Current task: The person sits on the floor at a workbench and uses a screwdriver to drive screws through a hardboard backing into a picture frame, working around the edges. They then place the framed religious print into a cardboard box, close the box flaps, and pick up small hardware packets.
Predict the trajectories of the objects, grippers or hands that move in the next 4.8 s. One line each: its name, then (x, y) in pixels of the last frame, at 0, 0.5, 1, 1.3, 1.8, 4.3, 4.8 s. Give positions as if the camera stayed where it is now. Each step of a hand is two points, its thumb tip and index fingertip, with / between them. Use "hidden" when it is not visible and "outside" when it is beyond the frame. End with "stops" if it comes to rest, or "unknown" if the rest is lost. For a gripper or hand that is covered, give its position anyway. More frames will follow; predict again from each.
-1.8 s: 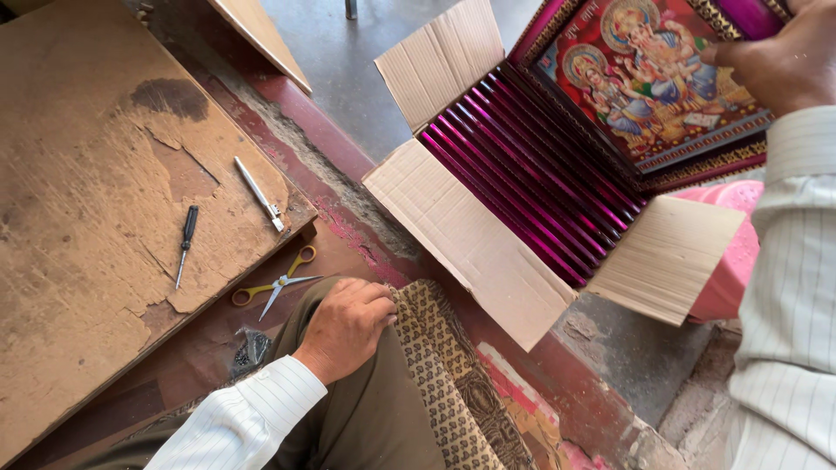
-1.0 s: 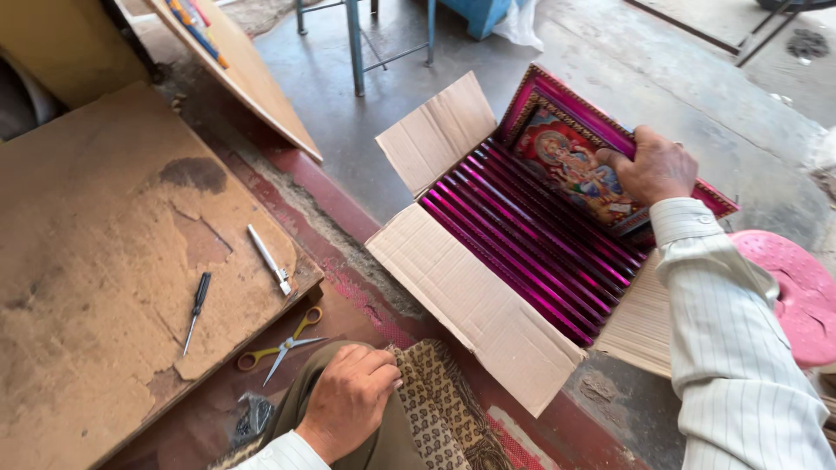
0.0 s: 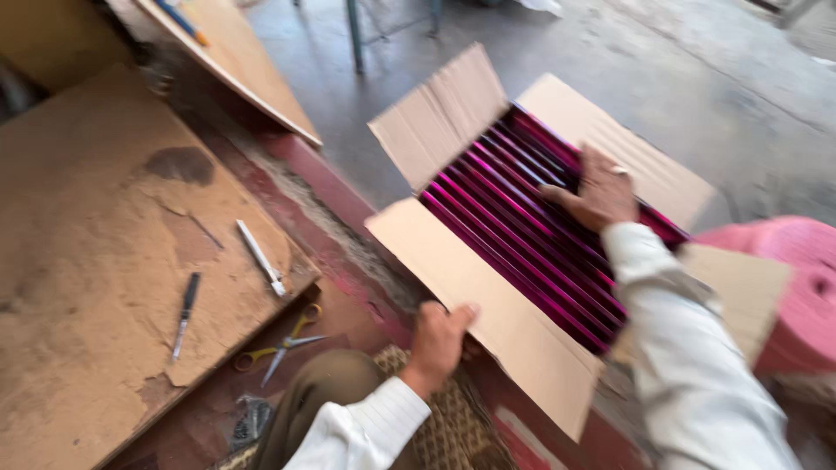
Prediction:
framed religious print: (575, 159) (584, 183) (589, 180) (589, 180) (589, 180) hidden hidden
cardboard box: (529, 248) (532, 248) (533, 241) (539, 243) (536, 238) (329, 389) (329, 389)
left hand: (473, 299)/(462, 334) (485, 299)/(489, 331) (422, 277)/(406, 292) (389, 181)/(348, 151) (500, 279)/(497, 242) outside (264, 364)/(263, 358)
right hand: (539, 186)/(584, 135) (532, 195)/(579, 149) (615, 251)/(671, 232) (790, 367)/(741, 326) (612, 287)/(630, 273) unknown

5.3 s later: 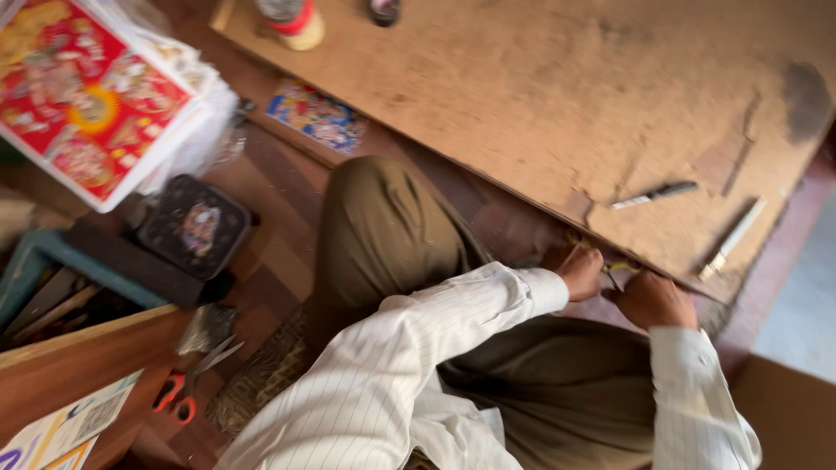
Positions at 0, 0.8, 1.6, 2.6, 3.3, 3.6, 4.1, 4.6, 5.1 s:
yellow-handled scissors: (610, 270) (564, 156) (373, 124) (206, 189) (132, 250) (211, 305) (214, 258) (85, 194) hidden
orange-handled scissors: (192, 376) (192, 376) (192, 376) (192, 376) (218, 370) (232, 367) (187, 271) (77, 213) hidden
small wooden-handled hammer: (290, 136) (290, 136) (280, 135) (290, 192) stops
small plastic hardware packet: (209, 326) (209, 326) (209, 326) (209, 326) (209, 326) (209, 326) (209, 326) (245, 314) (269, 323)
left hand: (608, 256)/(606, 249) (558, 222)/(563, 209) (316, 153)/(293, 145) (216, 210)/(241, 200) (240, 378)/(229, 352) (283, 353)/(279, 347) (279, 276)/(258, 261) (258, 324)/(218, 316) (273, 324)/(257, 319)
right hand: (604, 292)/(619, 286) (582, 184)/(560, 153) (415, 152)/(409, 154) (285, 220)/(280, 219) (224, 251)/(228, 255) (282, 271)/(284, 276) (307, 264)/(304, 253) (212, 174)/(208, 169) (145, 287)/(154, 286)

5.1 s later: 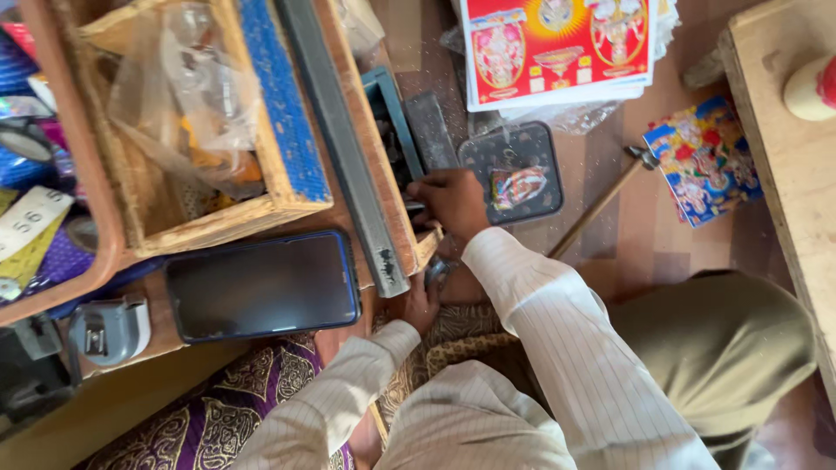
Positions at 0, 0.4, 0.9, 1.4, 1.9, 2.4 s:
small plastic hardware packet: outside outside outside (717, 453) outside outside
small plastic hardware packet: (436, 270) (482, 278) (572, 293) (639, 269) (583, 247) (666, 308)
left hand: (440, 274)/(427, 256) (429, 293)/(437, 277) (568, 282)/(561, 275) (642, 258)/(637, 249) (586, 245)/(593, 239) outside
right hand: (414, 188)/(414, 188) (514, 251)/(534, 224) outside (705, 442)/(704, 435) (743, 458)/(728, 460) outside

